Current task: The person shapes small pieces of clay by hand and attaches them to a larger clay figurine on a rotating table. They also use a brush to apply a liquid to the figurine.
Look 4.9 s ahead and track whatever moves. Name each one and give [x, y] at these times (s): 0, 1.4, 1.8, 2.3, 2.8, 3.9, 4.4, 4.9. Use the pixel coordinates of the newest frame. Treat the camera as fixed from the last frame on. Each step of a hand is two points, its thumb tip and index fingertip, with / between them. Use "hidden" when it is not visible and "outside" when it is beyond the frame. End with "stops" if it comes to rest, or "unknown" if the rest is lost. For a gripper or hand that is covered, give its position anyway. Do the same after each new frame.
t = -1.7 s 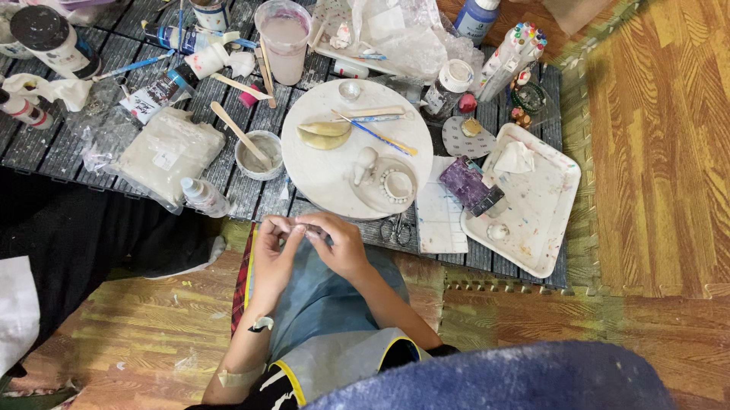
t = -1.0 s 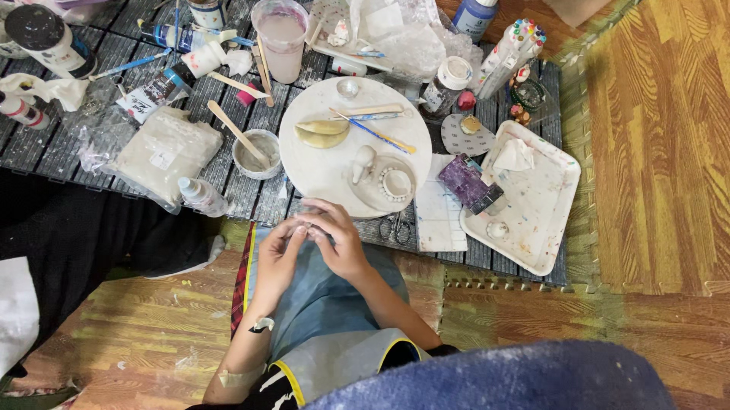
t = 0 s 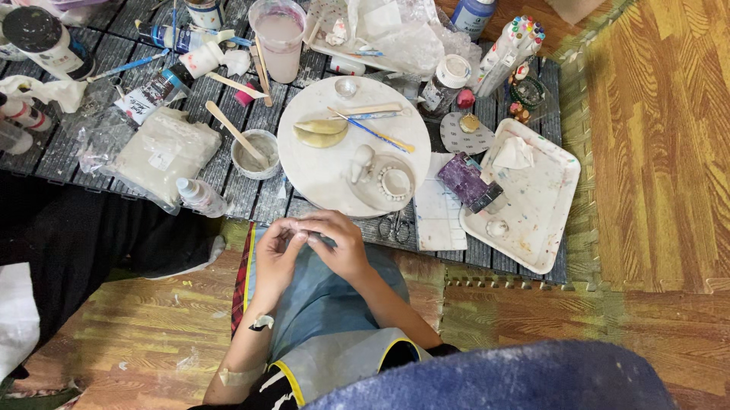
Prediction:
small piece of clay: [302, 230] [308, 229] [307, 228] [309, 229] [309, 231] [310, 231] [324, 236] [326, 238]
gray clay figurine: [380, 178] [380, 178] [380, 178] [370, 180] [365, 182] [356, 182] stops
left hand: [304, 235]/[302, 224] [310, 237]/[312, 228] [308, 234]/[306, 226] [312, 235]/[306, 226] [313, 236]/[308, 226] [316, 236]/[313, 228] [330, 243]/[325, 235] [332, 246]/[326, 240]
right hand: [307, 238]/[302, 222] [311, 236]/[309, 219] [313, 238]/[309, 220] [389, 180]/[382, 169] [372, 195]/[377, 173] [354, 203]/[353, 185] [355, 193]/[361, 170] [355, 196]/[362, 170]

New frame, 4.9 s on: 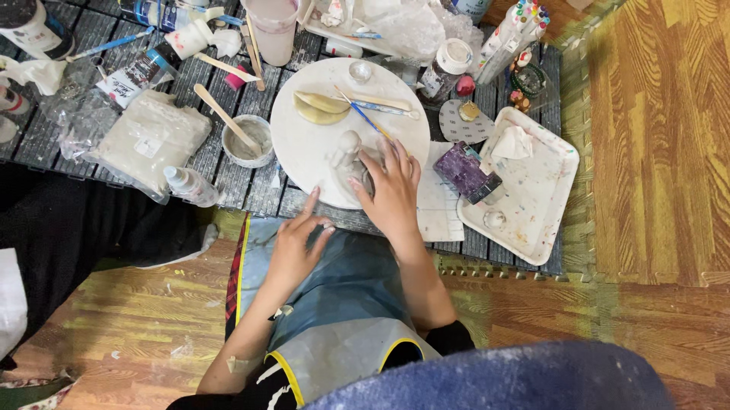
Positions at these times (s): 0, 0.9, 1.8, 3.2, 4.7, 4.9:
small piece of clay: [325, 224] [353, 238] hidden [288, 218] [360, 205] [377, 197]
gray clay figurine: [357, 167] [376, 166] [383, 164] [402, 181] stops
left hand: [331, 233]/[325, 226] [353, 247]/[347, 239] [350, 247]/[346, 235] [291, 223]/[292, 214] [316, 235]/[313, 214] [312, 231]/[312, 217]
right hand: [355, 181]/[364, 154] [353, 196]/[370, 167] [347, 208]/[357, 175] [385, 183]/[390, 159] [356, 209]/[362, 197] [380, 191]/[381, 182]

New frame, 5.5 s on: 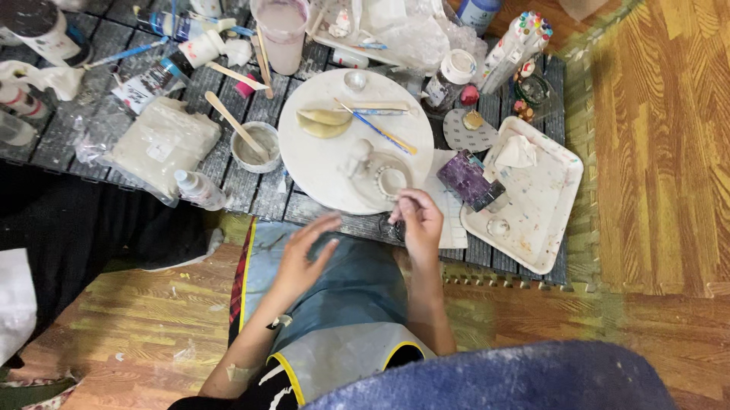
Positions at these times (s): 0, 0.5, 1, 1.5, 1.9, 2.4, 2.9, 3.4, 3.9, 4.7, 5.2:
small piece of clay: [397, 198] [332, 226] [322, 227] [322, 224] [324, 224] [326, 223] [326, 225] [334, 217] [327, 222] [351, 209] hidden
left hand: [335, 244]/[338, 223] [326, 231]/[324, 220] [321, 233]/[321, 219] [322, 231]/[323, 225] [323, 231]/[326, 223] [323, 229]/[326, 224] [325, 229]/[323, 219] [324, 227]/[323, 213] [324, 228]/[322, 210] [321, 228]/[317, 219] [346, 241]/[339, 202]
right hand: [401, 201]/[397, 194] [334, 233]/[329, 217] [330, 236]/[324, 218] [329, 235]/[324, 217] [330, 231]/[325, 218] [332, 228]/[326, 219] [330, 236]/[328, 216] [344, 222]/[339, 212] [334, 231]/[327, 218] [358, 212]/[355, 199] [380, 141]/[393, 119]

